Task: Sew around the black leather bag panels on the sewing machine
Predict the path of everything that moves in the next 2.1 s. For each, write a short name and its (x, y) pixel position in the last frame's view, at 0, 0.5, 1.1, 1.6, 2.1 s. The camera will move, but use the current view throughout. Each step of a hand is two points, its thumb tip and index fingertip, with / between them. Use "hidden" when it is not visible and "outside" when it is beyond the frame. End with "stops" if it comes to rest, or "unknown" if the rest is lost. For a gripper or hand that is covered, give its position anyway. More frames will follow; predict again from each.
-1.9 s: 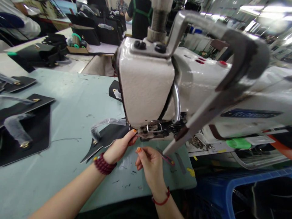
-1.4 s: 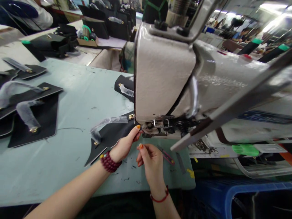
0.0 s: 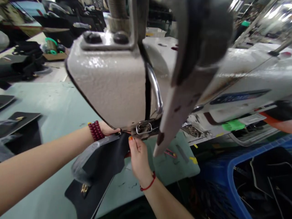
black leather bag panel with plastic-wrapped handle: (101, 170) (132, 175) (139, 170) (140, 175) (139, 176)
right hand: (130, 137)/(130, 150) (136, 139)/(138, 150) (141, 149)/(151, 156) (142, 160)/(150, 171) (144, 159)/(153, 171)

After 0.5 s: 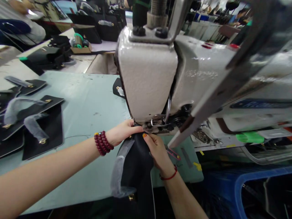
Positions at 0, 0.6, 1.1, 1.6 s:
black leather bag panel with plastic-wrapped handle: (136, 167) (143, 164) (143, 169) (142, 170)
left hand: (148, 130)/(148, 130) (140, 126)/(142, 125) unknown
right hand: (144, 134)/(144, 145) (148, 144)/(156, 153) (148, 155)/(153, 168) (149, 155)/(156, 168)

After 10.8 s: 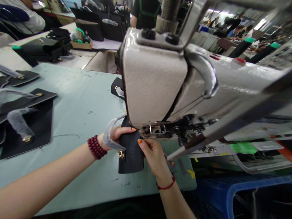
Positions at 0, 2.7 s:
left hand: (137, 132)/(136, 134) (145, 154)/(139, 137)
right hand: (139, 140)/(140, 151) (153, 142)/(152, 148)

